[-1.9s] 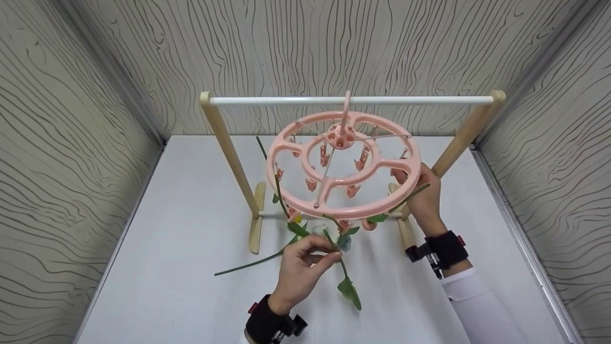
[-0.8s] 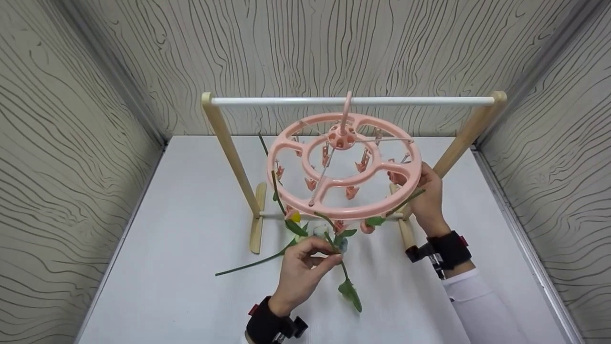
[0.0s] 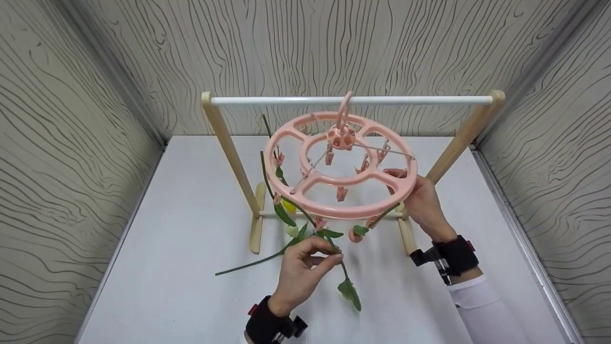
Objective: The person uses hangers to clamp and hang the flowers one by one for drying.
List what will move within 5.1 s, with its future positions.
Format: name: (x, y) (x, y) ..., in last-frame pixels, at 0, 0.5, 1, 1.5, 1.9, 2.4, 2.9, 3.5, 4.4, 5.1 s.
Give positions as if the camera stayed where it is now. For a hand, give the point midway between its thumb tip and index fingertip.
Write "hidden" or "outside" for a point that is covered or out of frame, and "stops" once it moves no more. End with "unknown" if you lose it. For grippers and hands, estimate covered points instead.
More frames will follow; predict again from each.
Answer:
pink round clip hanger: (341, 162) (344, 163) (346, 164) (343, 165) (342, 166) (344, 169) (346, 172) (346, 176) (340, 178) (340, 175)
white tulip with green stem: (345, 272) (345, 273) (345, 272) (347, 269) (350, 267) (348, 266) (345, 264) (343, 257) (345, 255) (345, 251)
left hand: (347, 262) (347, 263) (347, 263) (351, 260) (355, 260) (355, 259) (352, 260) (351, 253) (351, 252) (347, 244)
right hand: (395, 188) (399, 196) (396, 205) (390, 215) (387, 225) (382, 240) (376, 245) (371, 256) (363, 256) (362, 254)

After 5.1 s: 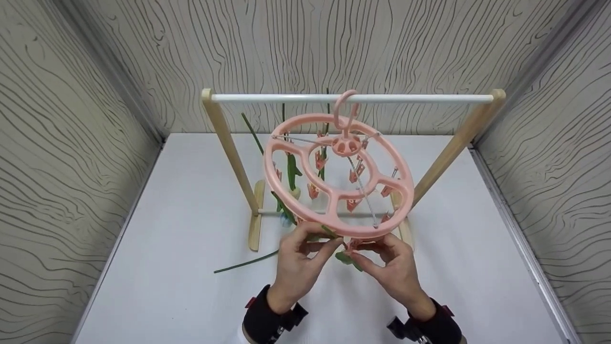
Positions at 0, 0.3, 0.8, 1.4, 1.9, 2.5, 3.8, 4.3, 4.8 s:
white tulip with green stem: (346, 248) (349, 245) (358, 241) (375, 231) stops
pale blue tulip with green stem: (274, 253) (274, 253) (274, 253) (274, 253) (277, 252) (279, 250) (313, 263) (335, 274) (351, 278)
left hand: (346, 241) (346, 245) (335, 251) (308, 253) (274, 262) (260, 274) (290, 279) (308, 283) (324, 286)
right hand: (362, 252) (364, 248) (372, 241) (385, 238) (388, 249) (390, 261) (372, 281) (356, 286) (345, 289)

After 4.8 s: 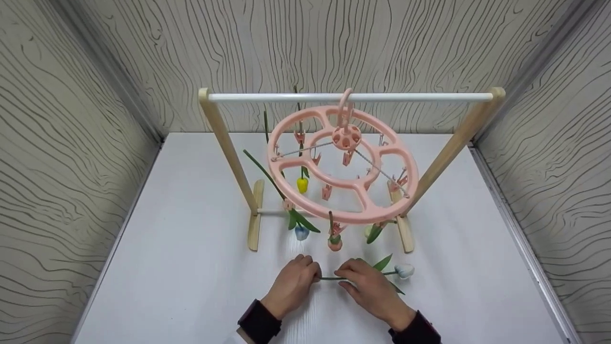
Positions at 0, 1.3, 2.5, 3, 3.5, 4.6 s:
pale blue tulip with green stem: (350, 278) (359, 266) (347, 268) (343, 266) stops
left hand: (323, 286) (325, 265) (349, 257) (346, 257) stops
right hand: (345, 289) (366, 276) (357, 270) (398, 241) (414, 204) (408, 189)

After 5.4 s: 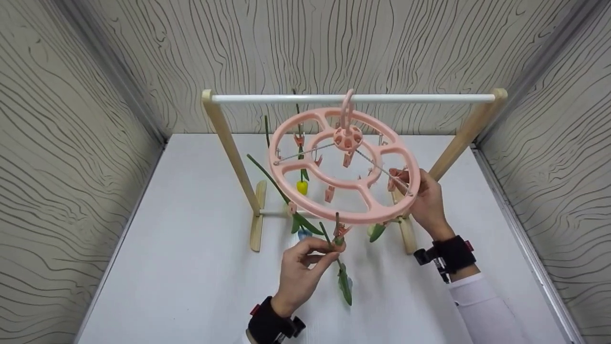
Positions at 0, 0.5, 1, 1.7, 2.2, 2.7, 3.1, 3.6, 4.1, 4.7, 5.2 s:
pink round clip hanger: (345, 163) (344, 164) (342, 166) (344, 167) (339, 170) stops
pale blue tulip with green stem: (342, 267) (341, 266) (343, 267) (344, 273) (350, 277) (353, 276) (351, 268) (344, 260) (338, 256) stops
left hand: (344, 259) (345, 260) (348, 265) (349, 271) (356, 277) (360, 280) (359, 270) (351, 261) (345, 255) stops
right hand: (405, 187) (401, 187) (400, 197) (393, 213) (388, 223) (381, 233) (373, 240) (363, 246) (356, 249) stops

